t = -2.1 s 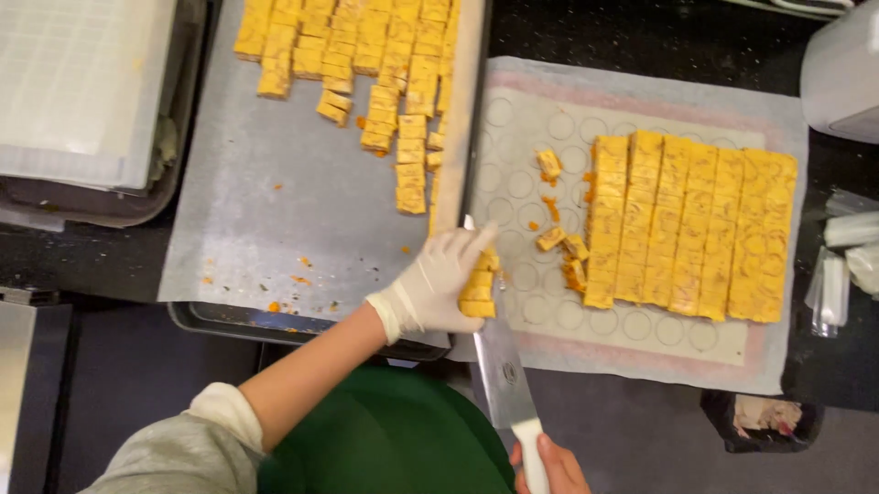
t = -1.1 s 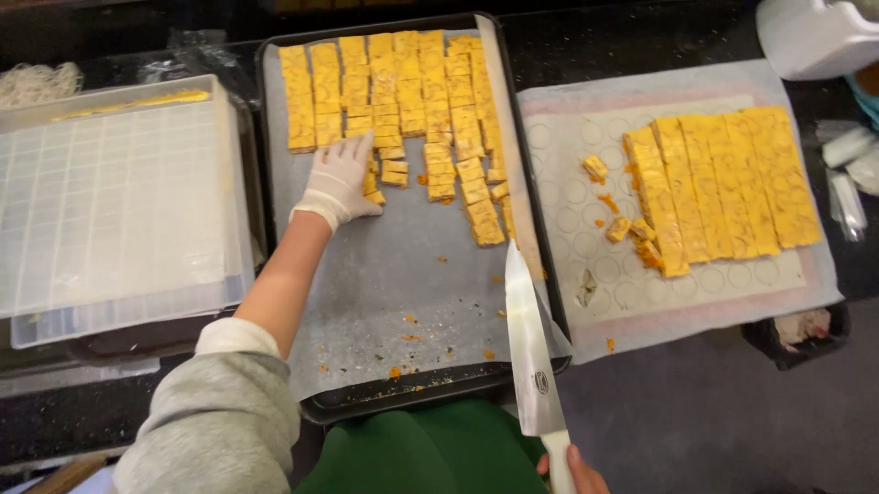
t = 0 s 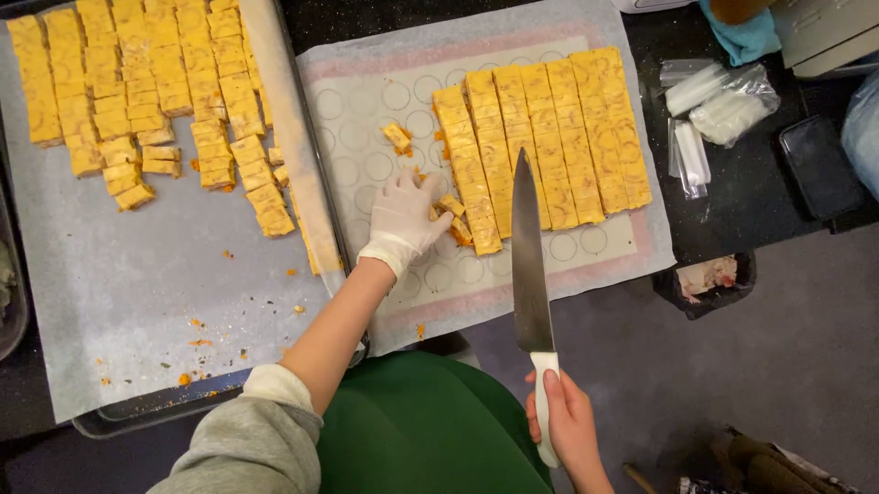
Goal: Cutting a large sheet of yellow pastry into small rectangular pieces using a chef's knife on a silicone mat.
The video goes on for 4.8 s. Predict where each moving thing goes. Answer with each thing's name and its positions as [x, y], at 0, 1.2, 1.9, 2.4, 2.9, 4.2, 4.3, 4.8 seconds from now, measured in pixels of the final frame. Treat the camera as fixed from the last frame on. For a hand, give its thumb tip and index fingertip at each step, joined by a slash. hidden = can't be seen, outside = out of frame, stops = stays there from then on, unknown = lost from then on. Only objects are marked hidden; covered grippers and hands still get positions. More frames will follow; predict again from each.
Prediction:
white-handled chef's knife: [534, 309] [544, 301] [537, 299] [536, 301] [532, 303] [511, 295] [512, 296] [489, 287]
small cluster of yellow pastry pieces: [448, 210] [422, 209] [418, 216] stops
left hand: [449, 215]/[441, 179] [411, 194]/[423, 187] [422, 227]/[413, 203] [456, 249]/[459, 195] [448, 255]/[460, 237] [434, 238]/[411, 185] [438, 242]/[411, 180] [395, 154]/[392, 144]
right hand: [549, 372]/[525, 384] [566, 360]/[542, 372] [562, 359]/[537, 371] [557, 366]/[535, 376] [553, 366]/[531, 376] [537, 353]/[517, 365] [537, 354]/[516, 365] [511, 356]/[502, 369]

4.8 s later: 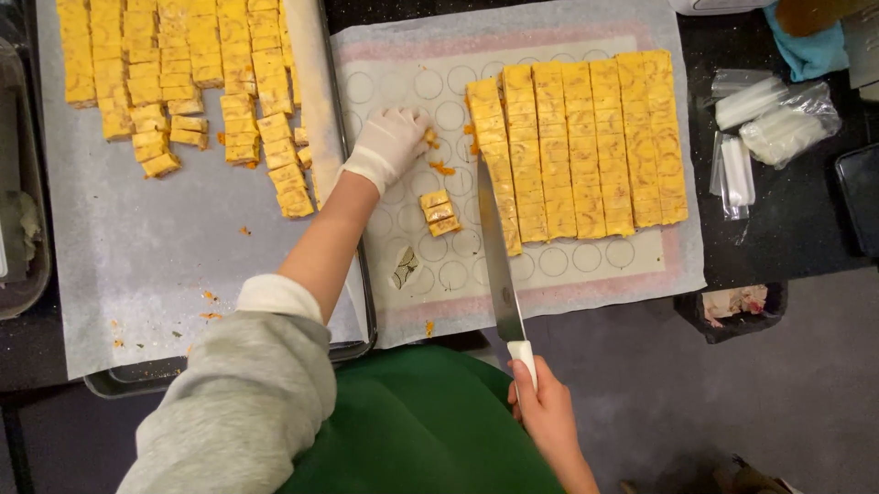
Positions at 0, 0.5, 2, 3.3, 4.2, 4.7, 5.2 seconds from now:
white-handled chef's knife: [504, 291] [495, 291] [398, 276] [488, 306] [633, 258] [634, 257] [570, 303]
small cluster of yellow pastry pieces: [439, 213] [441, 212] [144, 206] [83, 127] stops
single small yellow pastry piece: [429, 136] [439, 184] hidden hidden hidden hidden hidden
yellow pastry strip: [494, 158] [494, 158] [494, 158] [494, 158] [494, 158] [493, 159] [503, 136]
left hand: [420, 145]/[418, 135] [453, 240]/[438, 165] [167, 227]/[111, 156] [423, 260]/[425, 192] [509, 245]/[493, 201] [509, 218]/[498, 213] [518, 176]/[507, 165]
right hand: [520, 365]/[509, 377] [514, 344]/[500, 362] [422, 332]/[405, 359] [449, 375]/[436, 378] [627, 332]/[610, 342] [631, 329]/[611, 339] [614, 361]/[593, 385]

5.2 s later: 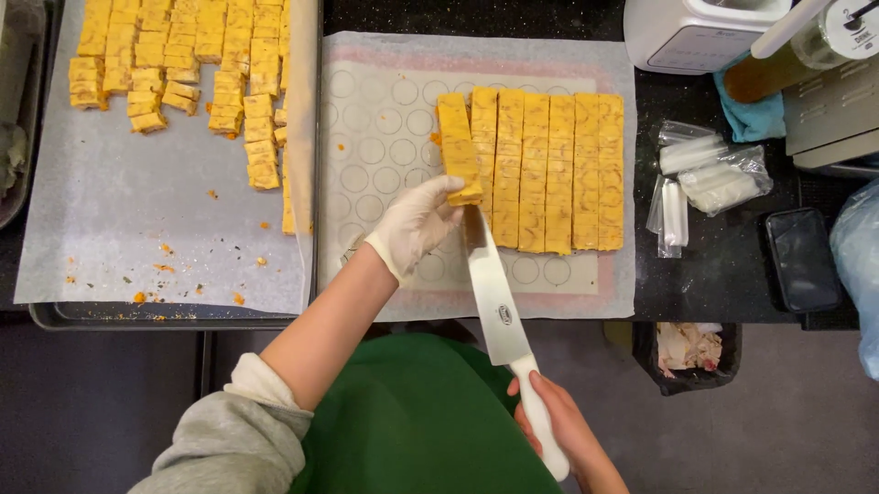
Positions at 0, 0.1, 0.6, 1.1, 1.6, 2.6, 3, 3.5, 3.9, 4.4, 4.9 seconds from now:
white-handled chef's knife: [500, 313] [486, 306] [473, 254] [482, 305] [497, 310] [517, 299] [493, 293] [486, 252] [524, 282] [558, 308] [506, 271]
yellow pastry strip: [459, 150] [456, 148] [435, 173] [407, 173] [413, 166] [396, 187] [382, 154] [412, 164] [474, 241] [444, 278] [433, 279]
left hand: [462, 185]/[456, 175] [458, 181]/[455, 171] [433, 208]/[424, 211] [380, 198]/[371, 197] [406, 210]/[375, 173] [390, 190]/[401, 195] [370, 177]/[385, 177] [389, 200]/[412, 202] [435, 285]/[439, 243] [429, 302]/[433, 272] [403, 301]/[404, 253]
right hand: [530, 372]/[508, 394] [521, 358]/[499, 381] [496, 289]/[477, 312] [509, 347]/[494, 373] [520, 362]/[506, 383] [531, 361]/[512, 377] [508, 351]/[490, 368] [501, 312]/[477, 331] [543, 337]/[517, 352] [549, 366]/[534, 371] [499, 332]/[490, 344]

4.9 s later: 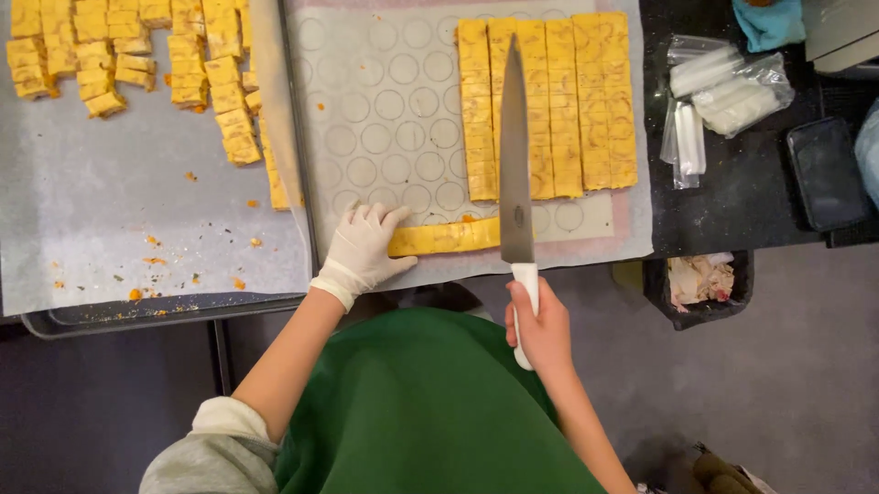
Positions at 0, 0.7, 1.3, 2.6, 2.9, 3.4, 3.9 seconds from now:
white-handled chef's knife: [518, 220] [445, 251] [445, 253] [445, 231] [446, 248] [448, 246] [447, 234]
left hand: [411, 265]/[406, 214] [420, 268]/[417, 227] [432, 262]/[429, 225] [425, 264]/[426, 224] [426, 261]/[424, 224] [424, 259]/[418, 226] [419, 261]/[415, 227]
right hand: [517, 284]/[508, 297] [443, 316]/[457, 321] [440, 319]/[458, 324] [440, 302]/[459, 308] [439, 310]/[457, 319] [442, 310]/[460, 316] [446, 304]/[464, 310]

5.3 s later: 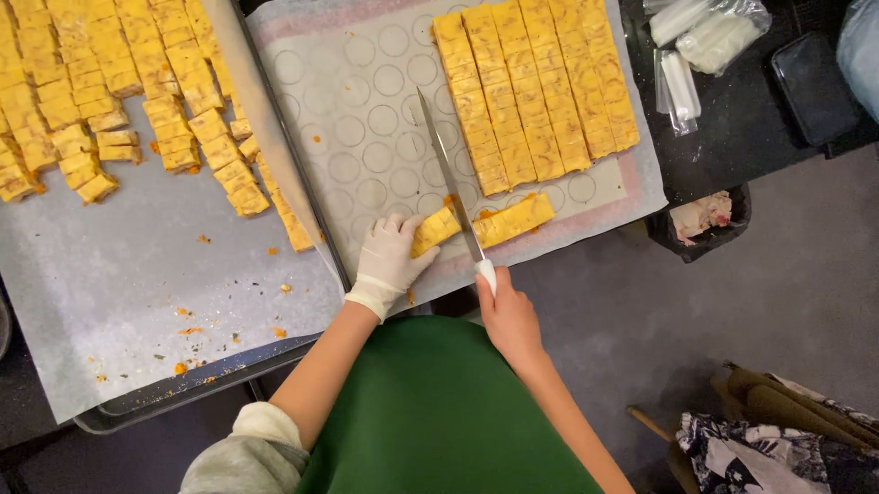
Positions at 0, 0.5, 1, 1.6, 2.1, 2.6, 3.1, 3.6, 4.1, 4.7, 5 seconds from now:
white-handled chef's knife: [463, 220] [505, 218] [572, 221] [486, 213] [474, 224] [475, 230] [479, 235] [479, 239] [476, 237] stops
yellow pastry strip: [429, 233] [391, 114] [371, 74] stops
short yellow pastry strip: [512, 221] [512, 221] [520, 218] [403, 170] [424, 172] [423, 173] [424, 170] [426, 167] [425, 168] [431, 170] [434, 170]
left hand: [435, 253]/[420, 220] [401, 133]/[385, 101] [521, 256]/[503, 199] [399, 198]/[389, 158] [436, 189]/[430, 151] [429, 202]/[408, 156] [422, 198]/[443, 118] [416, 197]/[446, 126] [408, 198]/[445, 128] [442, 203]/[437, 122] [441, 191]/[432, 155]
right hand: [480, 282]/[489, 287] [512, 299]/[507, 316] [569, 301]/[555, 309] [509, 284]/[504, 294] [495, 303]/[502, 299] [496, 309]/[504, 301] [498, 312]/[507, 304] [495, 314]/[508, 315] [491, 316]/[508, 319] [481, 305]/[496, 310] [481, 305]/[494, 304]

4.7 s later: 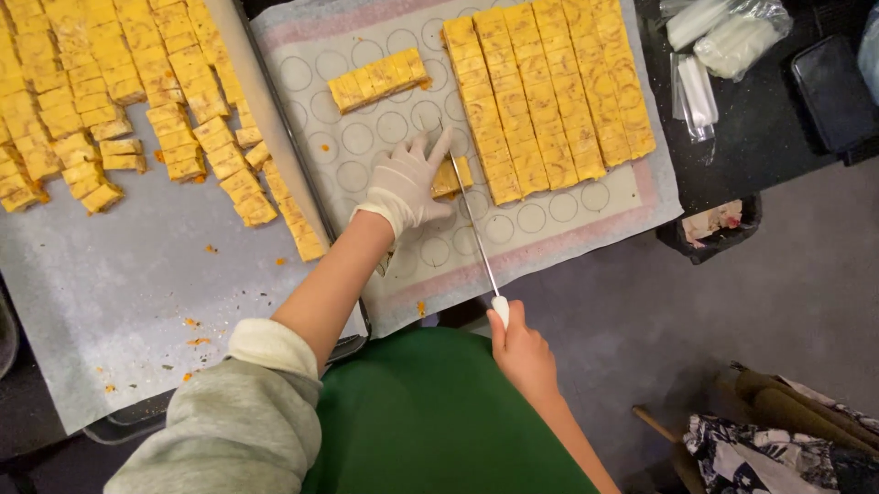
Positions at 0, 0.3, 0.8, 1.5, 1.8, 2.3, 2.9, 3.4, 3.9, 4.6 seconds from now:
white-handled chef's knife: [479, 244] [480, 244] [478, 234] [484, 250] [476, 245] [473, 246] [469, 244] [469, 251] [459, 247] [456, 251]
left hand: [452, 213]/[447, 130] [449, 200]/[441, 162] [450, 198]/[441, 164] [451, 197]/[443, 161] [445, 198]/[434, 162] [445, 198]/[433, 164] [444, 198]/[433, 164] [441, 199]/[434, 165] [428, 209]/[421, 166] [428, 206]/[421, 168]
right hand: [492, 317]/[505, 321] [492, 318]/[504, 315] [493, 315]/[492, 268] [496, 330]/[499, 284] [490, 327]/[493, 283] [485, 327]/[489, 283] [487, 334]/[488, 284] [483, 336]/[489, 290] [473, 323]/[478, 275] [471, 334]/[474, 287]

